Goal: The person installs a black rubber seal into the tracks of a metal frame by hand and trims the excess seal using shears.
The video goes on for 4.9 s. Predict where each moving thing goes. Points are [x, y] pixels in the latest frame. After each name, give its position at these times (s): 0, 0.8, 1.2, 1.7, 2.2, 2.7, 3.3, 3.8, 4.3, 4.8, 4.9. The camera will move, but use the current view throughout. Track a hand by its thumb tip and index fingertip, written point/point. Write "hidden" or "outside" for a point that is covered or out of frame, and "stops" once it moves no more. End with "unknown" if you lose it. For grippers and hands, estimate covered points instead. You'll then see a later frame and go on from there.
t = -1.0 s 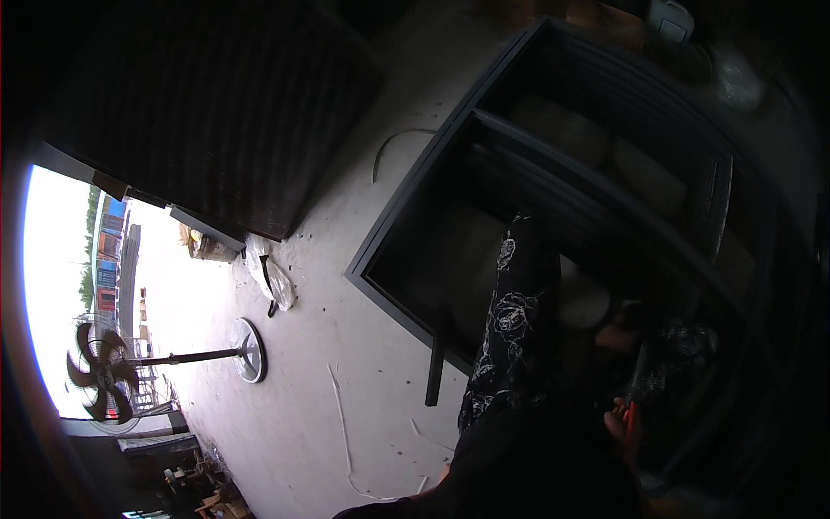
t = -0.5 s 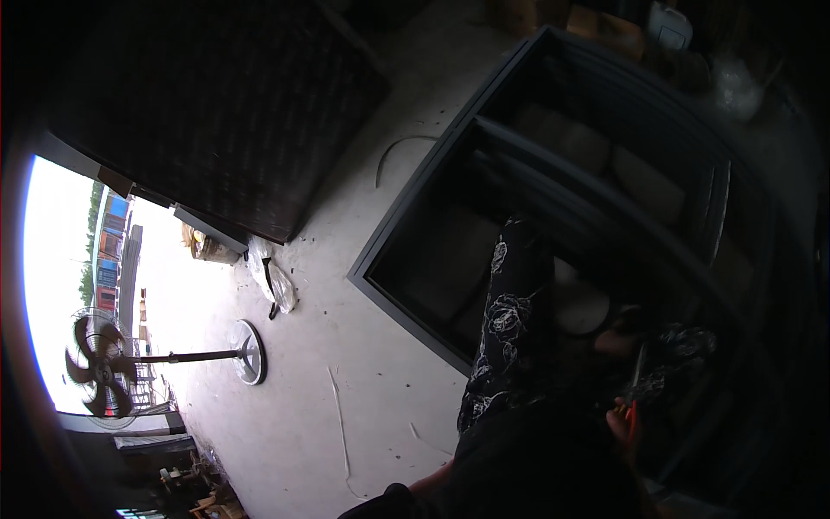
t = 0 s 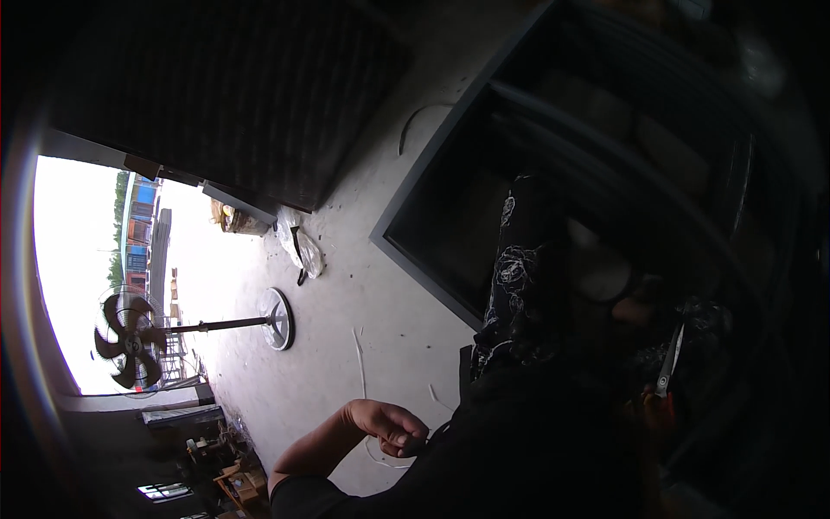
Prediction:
red-handled shears: [663, 389] [602, 350] [589, 352] [585, 352] [569, 364] [640, 342] [632, 342] [624, 344] [634, 330] [597, 254] [600, 257]
black rubber seal strip: [464, 370] hidden hidden hidden hidden [474, 330] hidden hidden [440, 410] [509, 275] [516, 256]
left hand: [407, 433]/[397, 443] [536, 360]/[543, 361] [540, 343]/[535, 345] [553, 359]/[558, 355] [564, 379]/[567, 365] [454, 337]/[456, 363] [431, 428]/[441, 426] [448, 411]/[462, 397] [460, 378]/[470, 373] [518, 233]/[512, 233] [524, 219]/[516, 216]
right hand: [668, 404]/[658, 398] [581, 377]/[587, 355] [572, 385]/[575, 364] [571, 397]/[576, 362] [558, 385]/[566, 356] [619, 347]/[629, 337] [614, 341]/[622, 332] [609, 340]/[616, 331] [616, 331]/[622, 323] [581, 268]/[604, 247] [576, 261]/[602, 246]

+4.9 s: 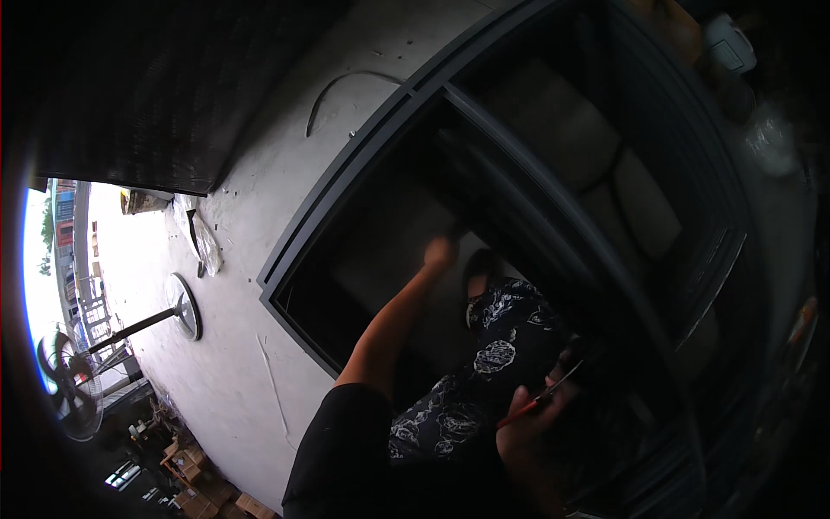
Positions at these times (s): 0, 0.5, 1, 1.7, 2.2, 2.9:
red-handled shears: [542, 396] [511, 413] [550, 448] [563, 509] [557, 506] [581, 489]
black rubber seal strip: [440, 345] [483, 228] [560, 419] [552, 500] [543, 496] [546, 474]
left hand: [455, 244]/[446, 236] [479, 231]/[473, 234] [546, 429]/[557, 401] [542, 513]/[550, 486] [538, 506]/[538, 483] [541, 472]/[532, 456]
right hand: [512, 392]/[548, 381] [487, 404]/[520, 393] [523, 458]/[541, 439] [544, 517]/[552, 503] outside/[549, 504] [550, 492]/[564, 485]

